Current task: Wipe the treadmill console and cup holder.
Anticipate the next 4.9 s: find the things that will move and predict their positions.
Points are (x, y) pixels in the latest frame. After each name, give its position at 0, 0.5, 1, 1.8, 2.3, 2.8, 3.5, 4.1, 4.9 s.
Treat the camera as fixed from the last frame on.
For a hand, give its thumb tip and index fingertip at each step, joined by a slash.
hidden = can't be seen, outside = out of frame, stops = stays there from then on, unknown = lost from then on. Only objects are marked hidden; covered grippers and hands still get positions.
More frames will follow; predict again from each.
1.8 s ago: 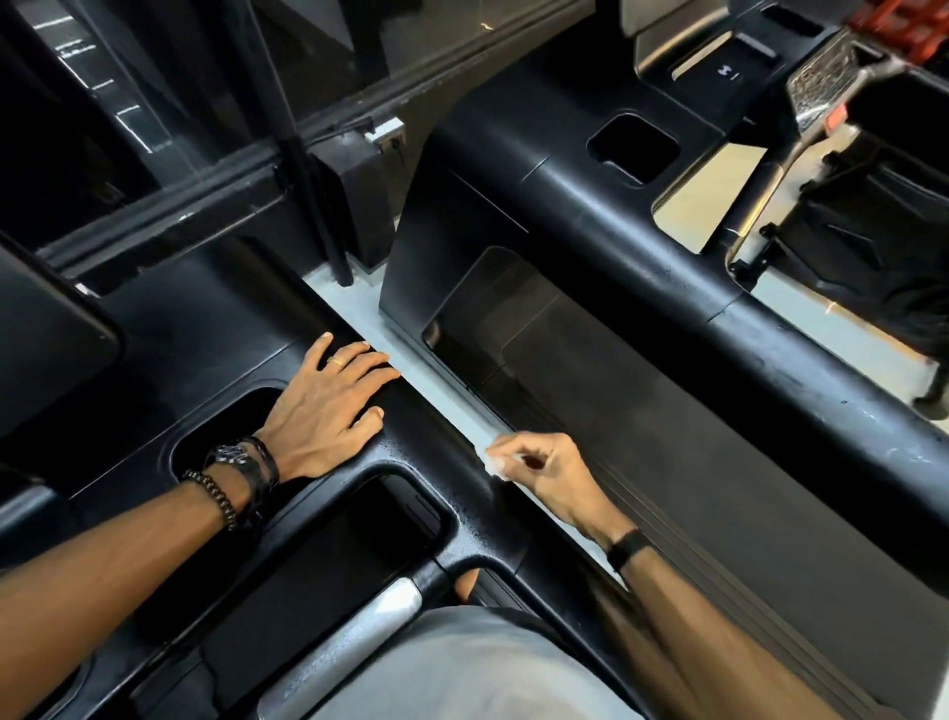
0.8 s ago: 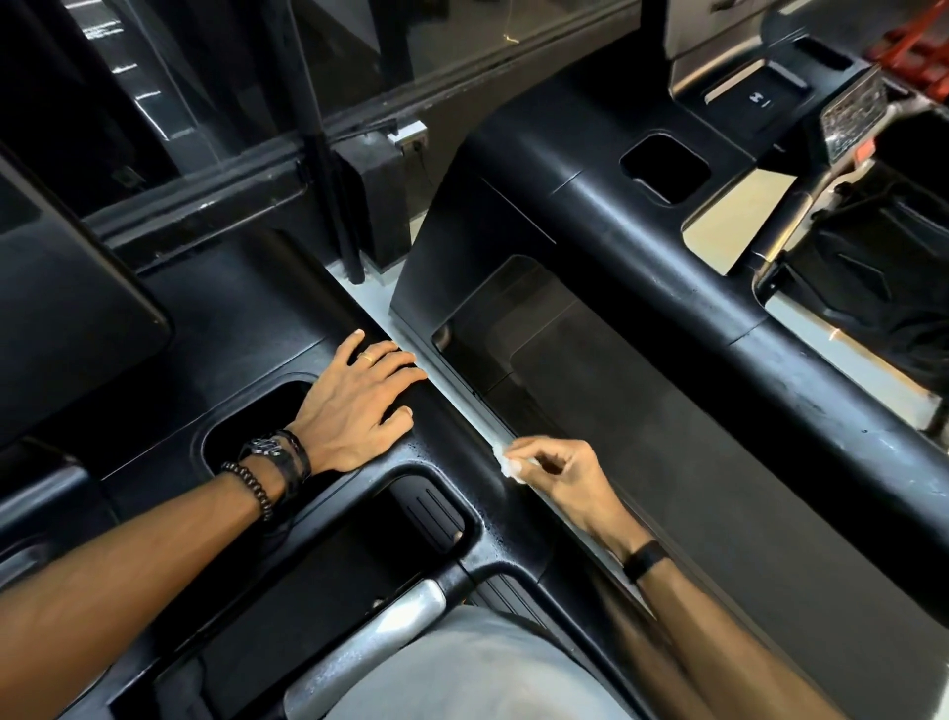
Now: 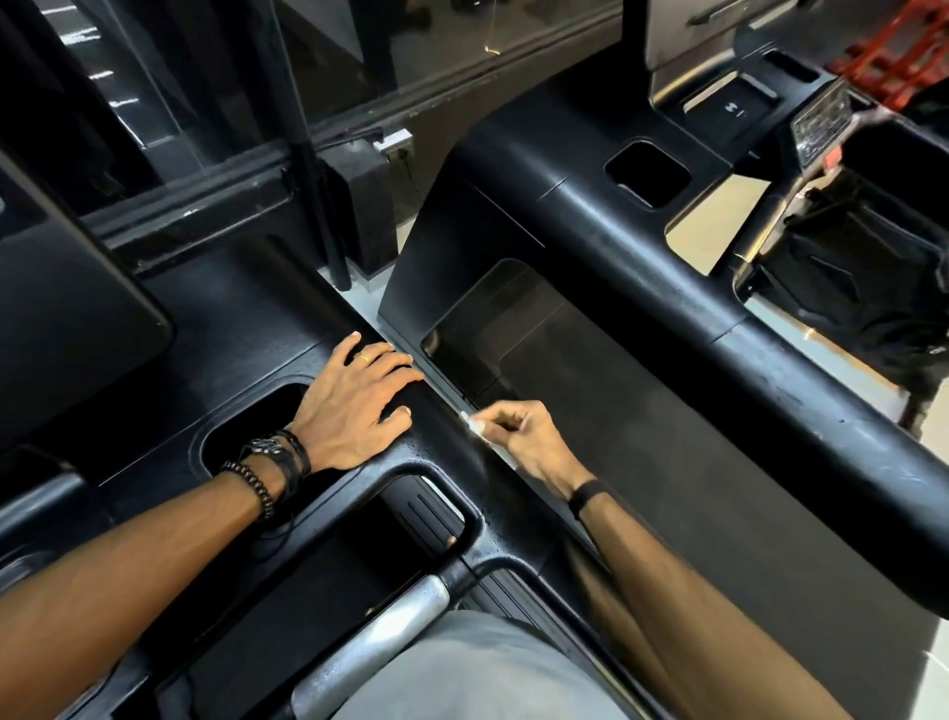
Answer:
small white wipe: (473, 425) (443, 452) (463, 478) (433, 438) (380, 426) (390, 444) (400, 366) (419, 373) (339, 357)
left hand: (407, 408)/(415, 376) (406, 408)/(416, 375) (407, 409)/(417, 374) (338, 394)/(332, 358) (285, 403)/(293, 353) (290, 393)/(294, 352) (293, 393)/(294, 350) stops
right hand: (481, 434)/(481, 436) (449, 459)/(447, 460) (483, 493)/(478, 495) (441, 455)/(435, 452) (393, 436)/(384, 436) (407, 447)/(400, 450) (401, 376)/(399, 381) (418, 382)/(416, 379) (348, 365)/(343, 370)

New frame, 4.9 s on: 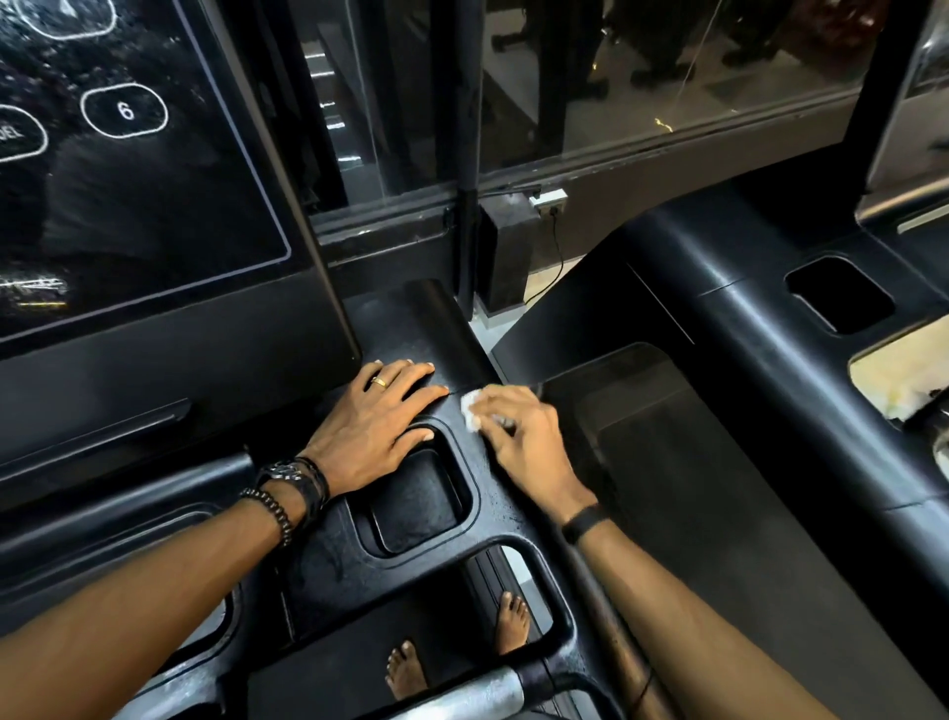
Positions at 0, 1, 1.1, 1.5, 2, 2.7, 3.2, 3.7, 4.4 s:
small white wipe: (472, 410) (462, 491) (480, 514) (476, 456) (455, 408) (495, 391) (489, 362) (472, 334) (449, 328)
left hand: (428, 430)/(435, 387) (425, 440)/(426, 392) (425, 440)/(425, 392) (417, 434)/(415, 397) (373, 473)/(379, 418) (374, 484)/(376, 423) stops
right hand: (478, 419)/(472, 423) (479, 500)/(460, 510) (495, 524)/(478, 529) (488, 472)/(472, 466) (473, 422)/(452, 423) (494, 388)/(486, 388) (491, 363)/(485, 364) (468, 330)/(462, 339) (450, 351)/(445, 327)

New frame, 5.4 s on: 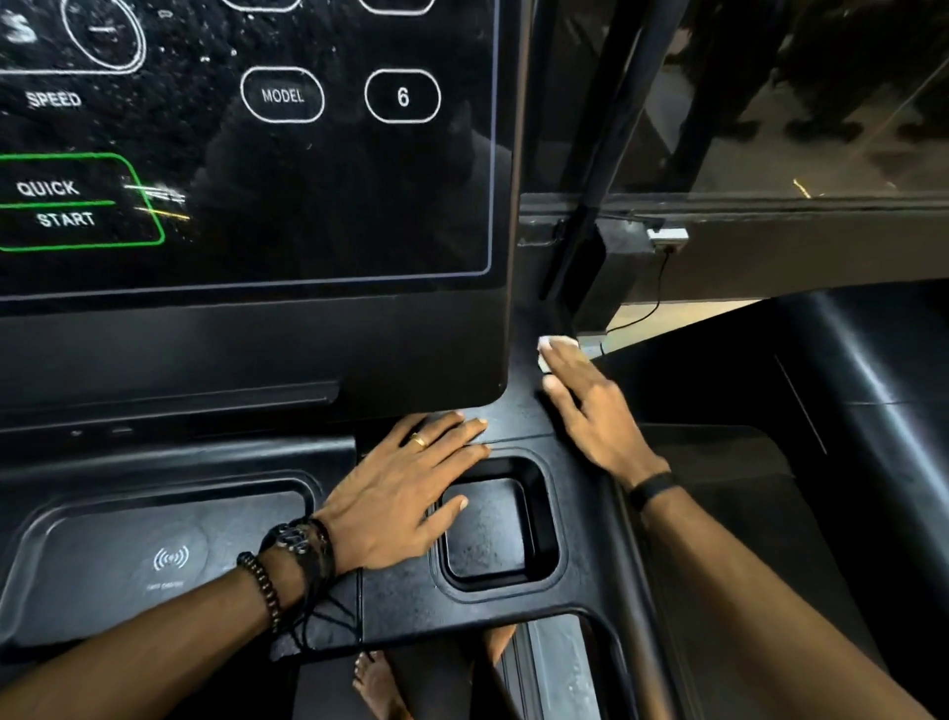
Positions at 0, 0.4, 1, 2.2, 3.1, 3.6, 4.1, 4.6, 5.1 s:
small white wipe: (555, 350) (513, 335) (541, 334) (569, 442) (542, 430) (511, 429) (458, 438) (429, 439) (430, 460)
left hand: (462, 493)/(478, 441) (460, 498)/(474, 443) (436, 505)/(454, 449) (406, 504)/(420, 465) (407, 502)/(419, 467) (381, 514)/(406, 468) (331, 528)/(358, 470) (335, 521)/(352, 472) (327, 505)/(345, 467)
right hand: (545, 380)/(544, 348) (481, 388)/(481, 348) (520, 358)/(533, 329) (539, 481)/(558, 429) (516, 482)/(535, 426) (484, 478)/(498, 421) (436, 480)/(449, 424) (412, 487)/(418, 431) (412, 502)/(424, 439)

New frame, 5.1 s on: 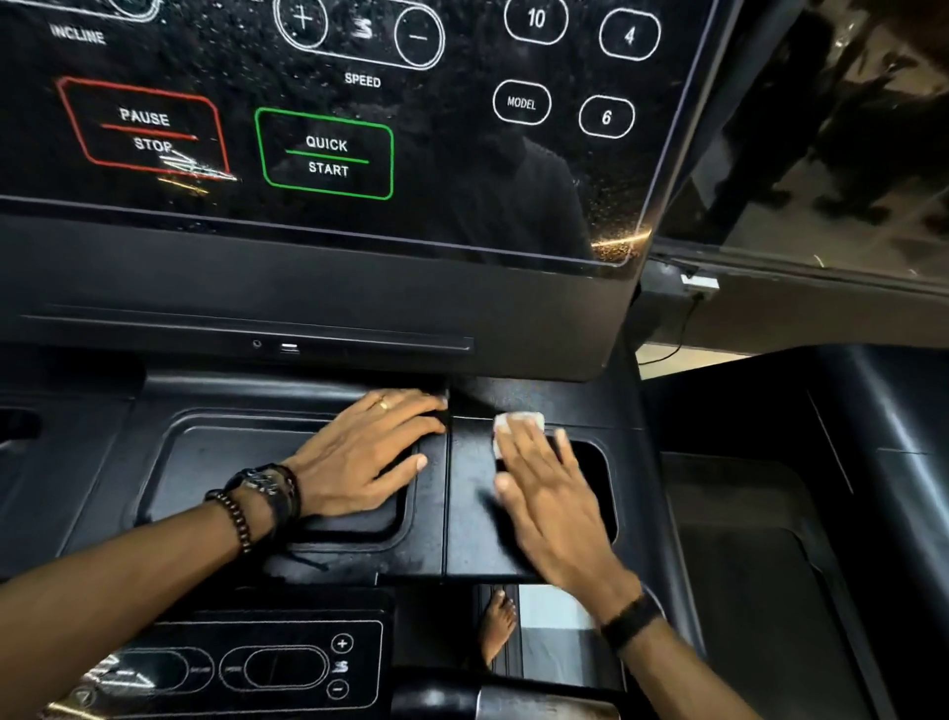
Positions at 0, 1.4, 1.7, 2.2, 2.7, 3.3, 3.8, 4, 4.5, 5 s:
small white wipe: (517, 428) (492, 403) (485, 450) (501, 460) (487, 432) (463, 527) (511, 564) (647, 563) (662, 544) (658, 480)
left hand: (421, 454)/(433, 426) (429, 447)/(432, 431) (429, 446)/(431, 430) (429, 446)/(433, 429) (429, 442)/(436, 427) (443, 435)/(440, 434) (471, 448)/(463, 445) (471, 451)/(462, 449) stops
right hand: (505, 458)/(508, 412) (454, 449)/(467, 403) (472, 500)/(473, 444) (485, 502)/(492, 440) (462, 475)/(472, 422) (439, 612)/(450, 524) (505, 644)/(511, 557) (631, 615)/(637, 546) (649, 571)/(656, 520) (631, 492)/(652, 457)

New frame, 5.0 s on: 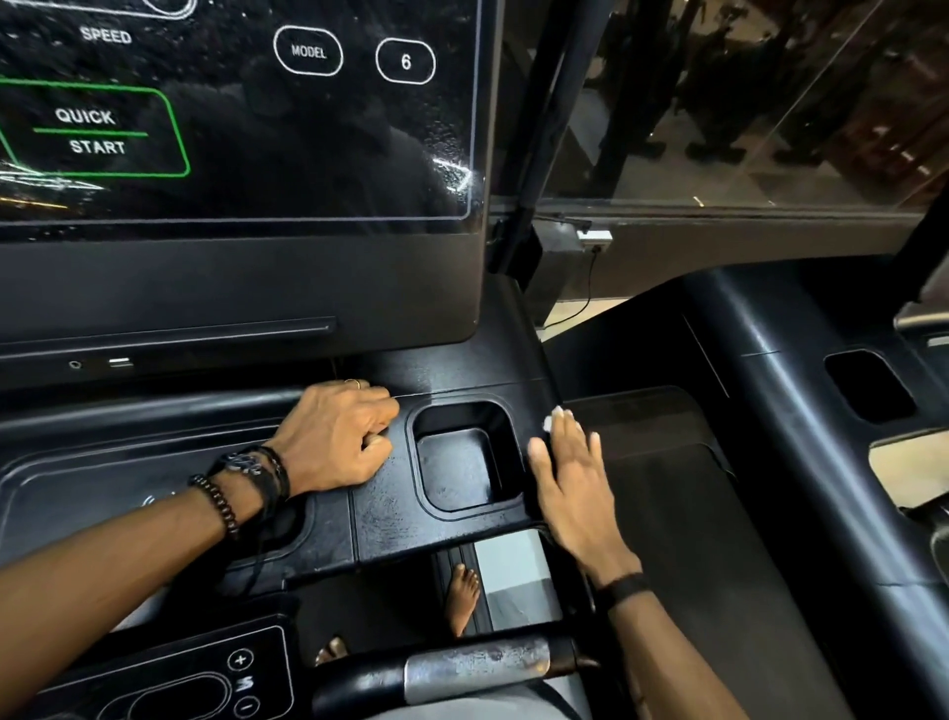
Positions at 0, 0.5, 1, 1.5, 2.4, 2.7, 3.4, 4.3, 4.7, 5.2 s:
small white wipe: (555, 422) (529, 389) (523, 381) (517, 432) hidden hidden (432, 457) (427, 431) (438, 428) (475, 403)
left hand: (373, 436)/(364, 436) (374, 436)/(370, 431) (378, 461)/(387, 420) stops
right hand: (529, 438)/(550, 403) (498, 411)/(523, 377) (488, 407)/(509, 370) (492, 476)/(506, 421) (428, 477)/(452, 545) (427, 472)/(447, 529) (432, 371)/(411, 455) (435, 428)/(434, 418) (460, 438)/(468, 421) (482, 430)/(489, 406)

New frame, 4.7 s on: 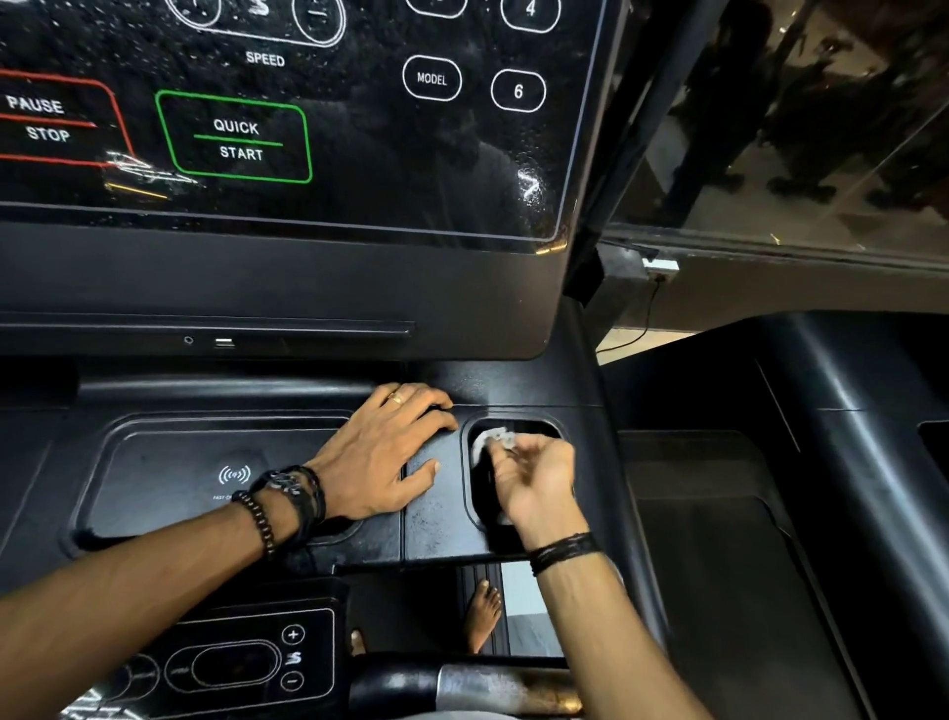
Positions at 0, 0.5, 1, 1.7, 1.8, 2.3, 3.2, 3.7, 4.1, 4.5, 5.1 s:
small white wipe: (492, 441) (532, 421) (486, 504) (548, 495) (534, 449) (527, 458) (526, 480) (502, 467) (488, 469) (541, 528) (591, 548)
right hand: (512, 454)/(524, 438) (535, 448)/(547, 427) (477, 484)/(503, 522) (525, 526)/(559, 506) (527, 508)/(564, 483) (496, 518)/(523, 464) (465, 520)/(511, 501) (453, 507)/(492, 502) (457, 497)/(484, 507) (533, 503)/(534, 536) (569, 556)/(586, 542)

